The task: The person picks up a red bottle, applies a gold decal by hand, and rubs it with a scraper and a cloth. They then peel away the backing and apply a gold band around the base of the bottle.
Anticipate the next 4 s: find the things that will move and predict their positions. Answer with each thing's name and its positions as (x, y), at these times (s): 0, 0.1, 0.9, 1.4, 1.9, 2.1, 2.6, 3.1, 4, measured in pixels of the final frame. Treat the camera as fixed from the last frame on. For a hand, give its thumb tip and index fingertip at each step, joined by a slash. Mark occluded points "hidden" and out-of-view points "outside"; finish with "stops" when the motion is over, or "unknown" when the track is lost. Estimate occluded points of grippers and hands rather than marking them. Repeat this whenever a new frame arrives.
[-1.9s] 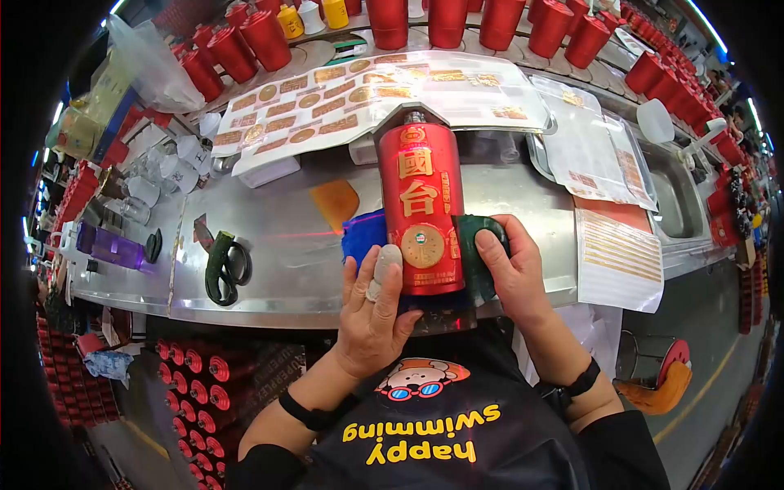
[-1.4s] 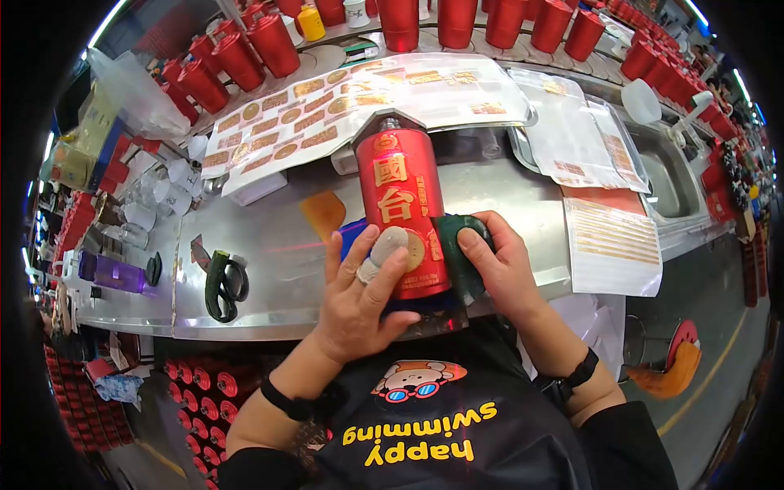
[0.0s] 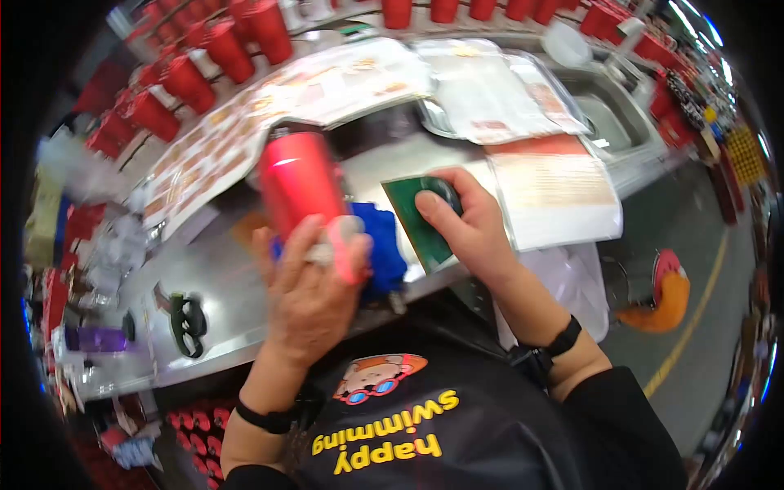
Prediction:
red bottle with gold decals: (306, 202) (314, 210) (315, 217) (316, 218) (299, 224) (282, 232) (294, 220) stops
green scraper: (419, 217) (485, 204) hidden hidden (460, 219) (391, 249) hidden hidden hidden
thin gold band strip: hidden hidden (559, 205) (544, 205) (406, 261) (340, 307) (335, 289) stops
left hand: (353, 276)/(352, 237) (350, 280)/(310, 235) (335, 291)/(280, 246) (338, 288)/(275, 244) (338, 294)/(268, 244) (340, 317)/(301, 260) (305, 296)/(299, 296) (308, 290)/(286, 272) (303, 291)/(285, 266)
right hand: (423, 201)/(423, 184) (490, 191)/(485, 168) (572, 219)/(562, 204) (557, 209)/(557, 205) (449, 268)/(445, 264) (386, 302)/(378, 302) (369, 281)/(376, 273) (371, 275)/(377, 271) (375, 271)/(385, 266)

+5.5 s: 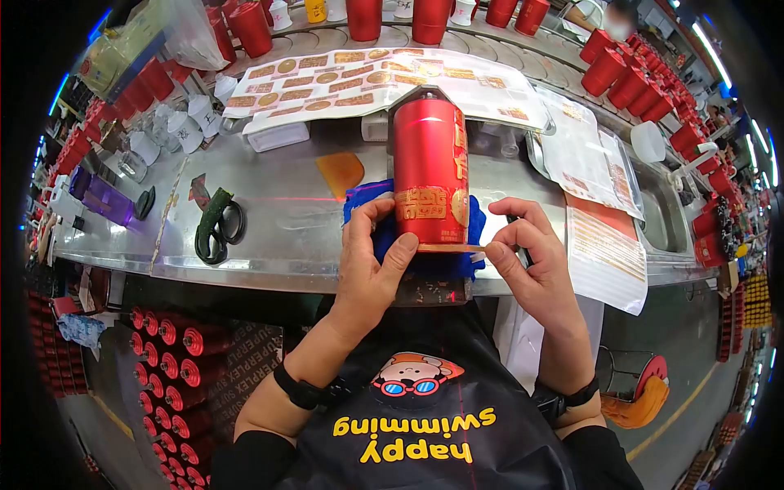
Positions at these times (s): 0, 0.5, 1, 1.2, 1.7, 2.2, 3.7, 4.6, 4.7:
green scraper: hidden (524, 256) (525, 256) (522, 255) (525, 252) (522, 252) (516, 249) (511, 248) (510, 249)
thin gold band strip: (446, 247) (452, 248) (454, 248) (450, 248) (460, 248) (471, 247) (467, 248) (466, 248) (457, 249)
left hand: (413, 237)/(390, 207) (425, 240)/(391, 203) (429, 239)/(392, 198) (419, 238)/(390, 203) (420, 275)/(434, 265) (446, 275)/(464, 264) (437, 268)/(459, 264) (434, 268)/(457, 269) (430, 271)/(448, 263)

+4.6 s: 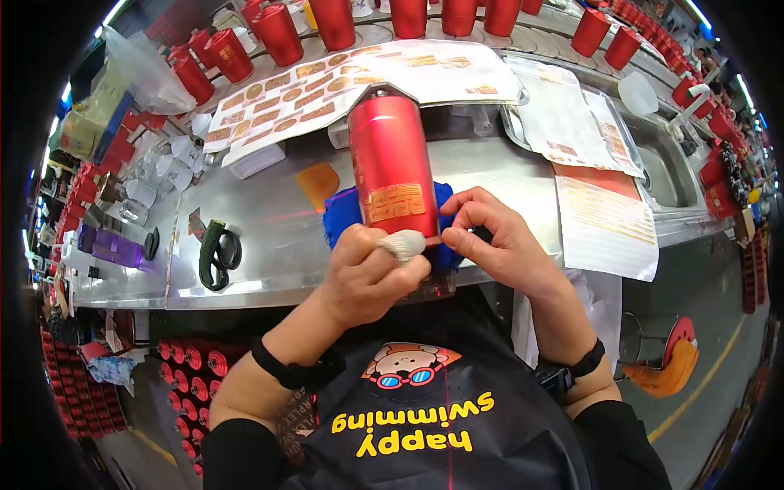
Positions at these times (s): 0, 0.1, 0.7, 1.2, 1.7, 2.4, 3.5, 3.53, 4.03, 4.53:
thin gold band strip: (432, 241) (423, 244) (432, 241) (433, 242) (435, 241) (430, 243) (415, 246) (416, 246) (416, 246) (403, 247)
left hand: (405, 266)/(421, 265) (402, 269)/(413, 261) (408, 265)/(426, 263) (412, 265)/(430, 257) (418, 270)/(430, 262) (409, 261)/(423, 260) (403, 240)/(367, 190) (404, 240)/(367, 190) (406, 239)/(371, 192) (415, 248)/(373, 194)
right hand: (446, 236)/(463, 241) (445, 238)/(461, 242) (443, 237)/(459, 241) (443, 241)/(456, 242) (441, 241)/(455, 242) (439, 240)/(453, 241) (431, 253)/(450, 243) stops

